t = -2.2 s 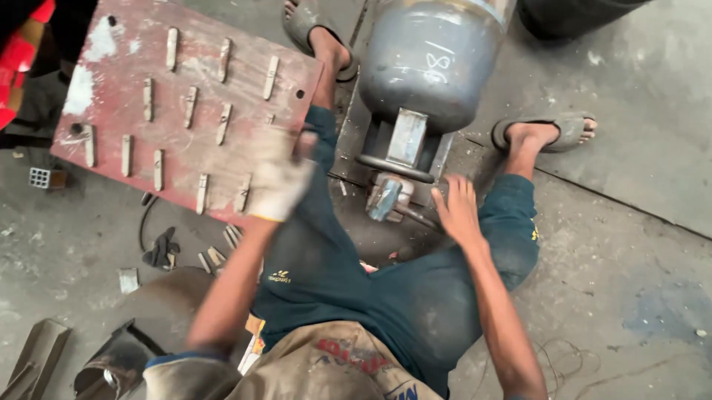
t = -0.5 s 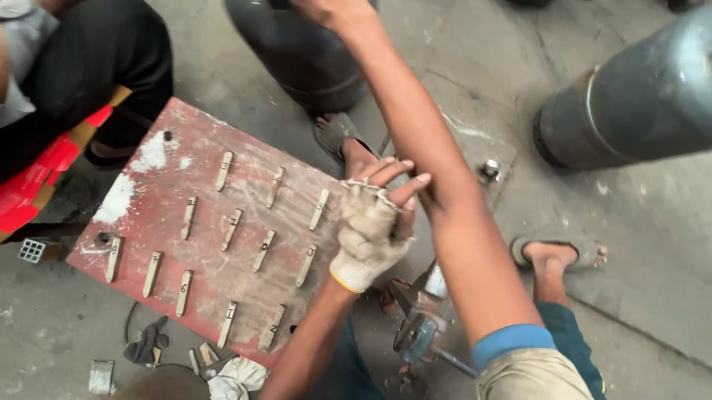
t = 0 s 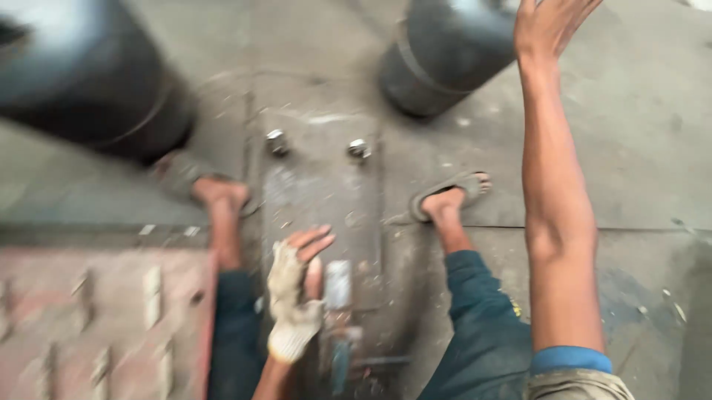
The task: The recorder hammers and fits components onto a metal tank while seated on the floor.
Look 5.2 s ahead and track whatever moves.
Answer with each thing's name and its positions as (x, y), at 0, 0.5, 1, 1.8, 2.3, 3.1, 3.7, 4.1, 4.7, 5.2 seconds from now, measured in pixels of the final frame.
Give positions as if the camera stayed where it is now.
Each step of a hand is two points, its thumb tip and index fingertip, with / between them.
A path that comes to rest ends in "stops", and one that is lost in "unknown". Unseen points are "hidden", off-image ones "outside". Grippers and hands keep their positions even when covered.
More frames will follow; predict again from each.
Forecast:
grey gas cylinder chalk-marked 188: (454, 53) (456, 59) (458, 69) (334, 129) (326, 168) (333, 182) (335, 184) (347, 218) (340, 255) (340, 255)
hammer with blue steel head: (342, 361) (342, 361) (342, 361) (342, 361) (342, 361) (342, 361) (373, 240) (377, 323) (371, 333) (378, 325)
steel number punch marked 2: outside outside outside outside outside outside outside outside (214, 395) (354, 249)
left hand: (314, 263)/(329, 240) (331, 265)/(328, 242) (575, 159)/(601, 130) (295, 205)/(268, 184) (280, 234)/(278, 232) (297, 242)/(291, 232) (306, 243)/(302, 238) (318, 288)/(298, 270) (229, 386)/(217, 378) (343, 255)/(354, 242)

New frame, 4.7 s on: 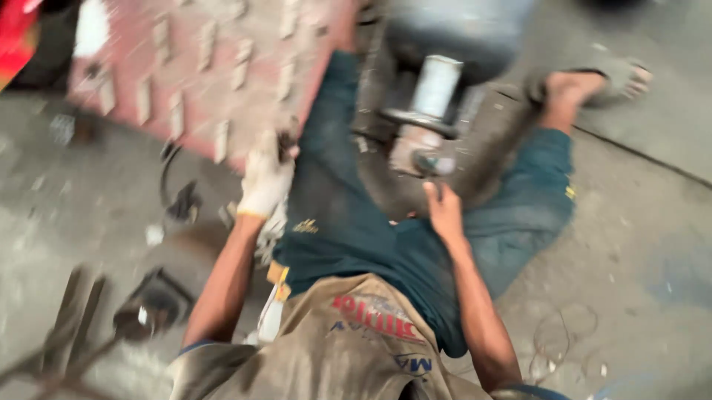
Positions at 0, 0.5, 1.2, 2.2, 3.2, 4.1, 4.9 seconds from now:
grey gas cylinder chalk-marked 188: (456, 39) (456, 39) (456, 39) (456, 39) (456, 39) (456, 39) outside
hammer with blue steel head: (432, 164) (448, 147) (461, 98) (428, 165) outside (437, 167) (420, 192)
steel number punch marked 2: (285, 144) (449, 82) (441, 62) (252, 162) stops
steel number punch marked 1: (221, 141) (221, 141) (221, 141) (232, 136) (445, 93) (241, 137) (214, 152)
left hand: (297, 148)/(290, 136) (433, 91)/(451, 78) (428, 83)/(438, 69) (240, 147)/(227, 131) (432, 100)/(445, 94) (245, 150)/(233, 139) (350, 58)/(359, 61)
right hand: (428, 182)/(434, 183) (442, 176)/(438, 184) (461, 152)/(454, 168) (426, 183)/(428, 182) (620, 145)/(616, 129) (427, 187)/(425, 198) (429, 198)/(425, 208)

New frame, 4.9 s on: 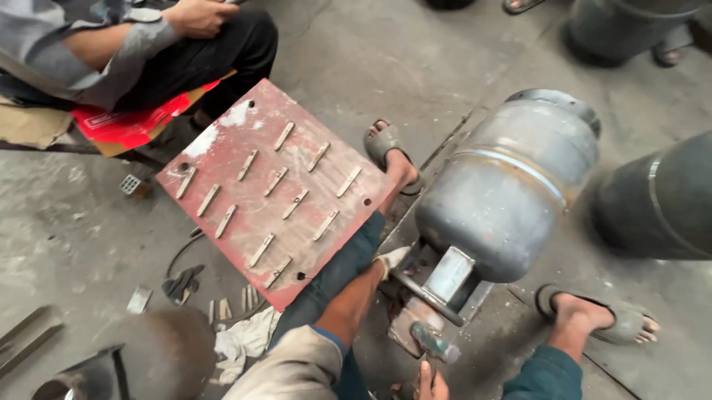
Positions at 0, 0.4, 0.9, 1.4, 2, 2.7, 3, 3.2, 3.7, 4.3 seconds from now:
grey gas cylinder chalk-marked 188: (506, 187) (508, 203) (513, 193) (483, 230) (481, 234) (476, 222) stops
hammer with blue steel head: (434, 342) (434, 336) (445, 329) (530, 341) (501, 306) (429, 331) (436, 334) (431, 332) (467, 318) (468, 289)
steel number punch marked 5: (348, 182) (348, 182) (348, 182) (348, 182) (348, 182) (348, 182) (375, 177) (422, 204) (461, 269) (459, 250)
left hand: (404, 221)/(407, 226) (417, 239)/(409, 249) (419, 238)/(417, 245) (414, 252)/(407, 250) (417, 255)/(412, 254) (385, 208)/(388, 196) (369, 186)/(367, 177) (417, 216)/(416, 209) (450, 270)/(462, 265) (445, 268)/(454, 259)
right hand: (425, 364)/(418, 374) (430, 357)/(422, 374) (436, 349)/(427, 365) (508, 360)/(496, 355) (482, 310)/(480, 317) (422, 349)/(417, 364) (426, 352)/(419, 368) (423, 350)/(416, 367) (456, 335)/(451, 347) (451, 312)/(451, 319)

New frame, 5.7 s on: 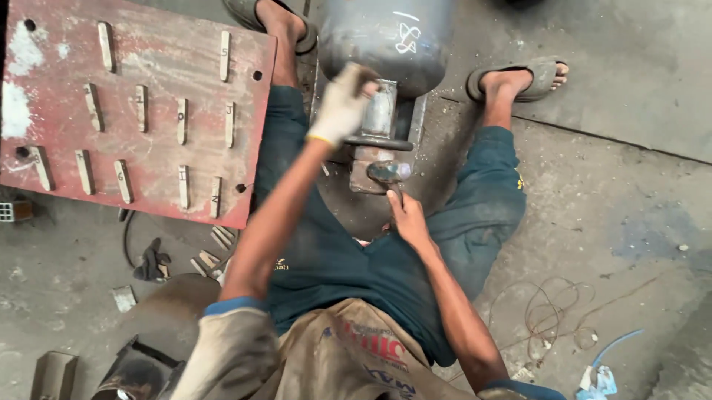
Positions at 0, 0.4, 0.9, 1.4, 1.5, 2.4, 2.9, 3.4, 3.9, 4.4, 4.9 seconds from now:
hammer with blue steel head: (388, 171) (439, 124) (400, 135) (395, 176) (397, 176) (384, 178) (408, 144) (421, 112) (402, 174) (395, 175) (377, 177)
steel number punch marked 4: (365, 80) (386, 101) (370, 107) (214, 38) (188, 26) (162, 39) stops
steel number punch marked 3: (107, 47) (107, 47) (107, 47) (107, 47) (107, 47) (326, 55) (377, 104) (378, 102) (218, 39) (97, 38) (97, 38)
square steel stamping punch: (141, 108) (141, 108) (141, 108) (141, 108) (141, 108) (141, 108) (141, 108) (141, 108) (141, 108) (141, 108) (244, 77)
left hand: (371, 84)/(368, 73) (388, 109)/(391, 95) (382, 106)/(385, 89) (242, 44)/(232, 31) (211, 41)/(199, 27) (333, 67)/(328, 59) (379, 114)/(385, 97) (381, 106)/(386, 91) (243, 45)/(238, 26) (138, 49)/(112, 36) (256, 96)/(256, 76)
right hand: (390, 192)/(392, 205) (436, 164)/(438, 173) (398, 149)/(404, 157) (392, 196)/(396, 200) (395, 197)/(397, 205) (384, 199)/(388, 202) (409, 174)/(413, 184) (408, 135)/(412, 142) (401, 195)/(404, 205) (394, 195)/(400, 207) (380, 201)/(384, 206)

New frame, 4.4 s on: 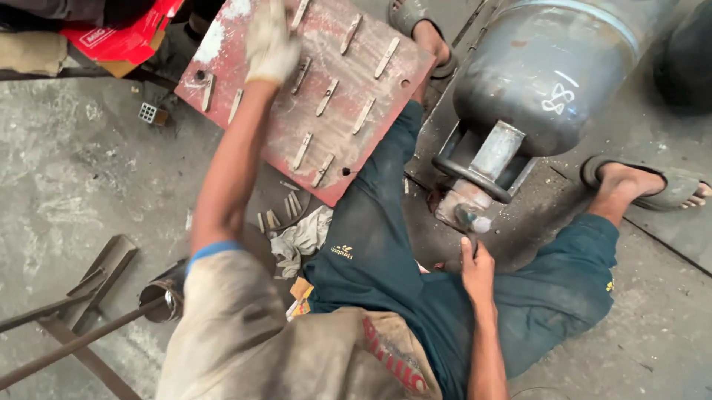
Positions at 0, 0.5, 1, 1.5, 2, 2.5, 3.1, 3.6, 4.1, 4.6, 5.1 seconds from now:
hammer with blue steel head: (472, 219) (455, 214) (504, 206) (530, 158) (470, 211) (481, 210) (460, 208) (470, 207) (652, 183) (554, 189) (515, 196)
square steel stamping punch: (300, 76) (401, 88) (505, 150) (500, 140) (391, 95) (287, 69) stops
steel number punch marked 8: (208, 92) (208, 92) (208, 92) (208, 92) (208, 92) (208, 92) (187, 60) (496, 151) (493, 155) (493, 139) (492, 150)
left hand: (298, 31)/(284, 14) (386, 105)/(393, 87) (482, 154)/(503, 141) (481, 156)/(497, 142) (383, 113)/(387, 94) (257, 78)/(237, 54) (194, 78)/(193, 52) (483, 151)/(491, 141) (477, 159)/(490, 151) (478, 156)/(487, 144) (477, 153)/(488, 147)
right hand: (464, 238)/(463, 251) (449, 237)/(449, 243) (496, 228)/(494, 232) (576, 182)/(556, 175) (460, 232)/(460, 239) (472, 230)/(463, 244) (455, 230)/(449, 244) (463, 228)/(455, 241) (595, 227)/(583, 239) (521, 214)/(518, 221) (502, 222)/(495, 233)

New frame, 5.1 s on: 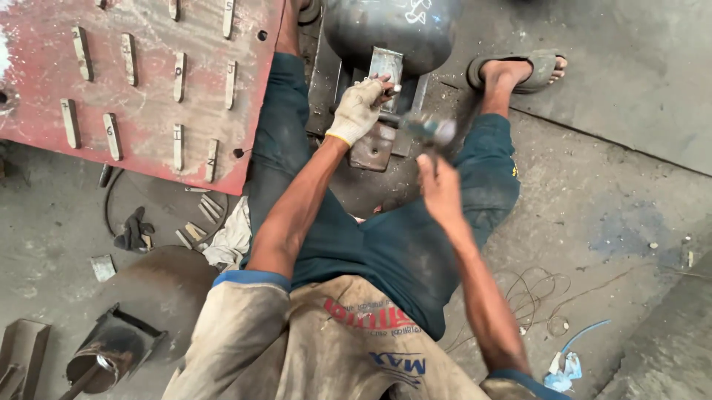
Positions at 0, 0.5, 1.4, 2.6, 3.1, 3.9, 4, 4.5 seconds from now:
grey gas cylinder chalk-marked 188: (389, 33) (389, 33) (389, 33) (389, 33) (389, 33) (389, 33) (389, 33) (414, 33)
hammer with blue steel head: (427, 128) (431, 88) (400, 150) (391, 155) (703, 132) (359, 157) (357, 163) (360, 176)
steel number punch marked 8: (393, 89) (387, 79) (21, 108) (32, 114) stops
steel punch with J-like mark: (230, 84) (230, 84) (230, 84) (386, 91) (395, 84) (241, 97) (233, 104) (237, 120)
left hand: (383, 97)/(391, 87) (381, 93)/(390, 82) (39, 114)/(15, 104) (376, 102)/(387, 85) (386, 95)/(396, 81) (243, 106)/(235, 93) (238, 115)/(228, 98) (345, 116)/(343, 113)
right hand: (423, 157)/(421, 169) (415, 121)/(425, 127) (394, 172)/(393, 185) (389, 174)/(391, 178) (593, 127)/(575, 114) (376, 173)/(389, 161) (375, 177)/(388, 163) (406, 156)/(407, 146)

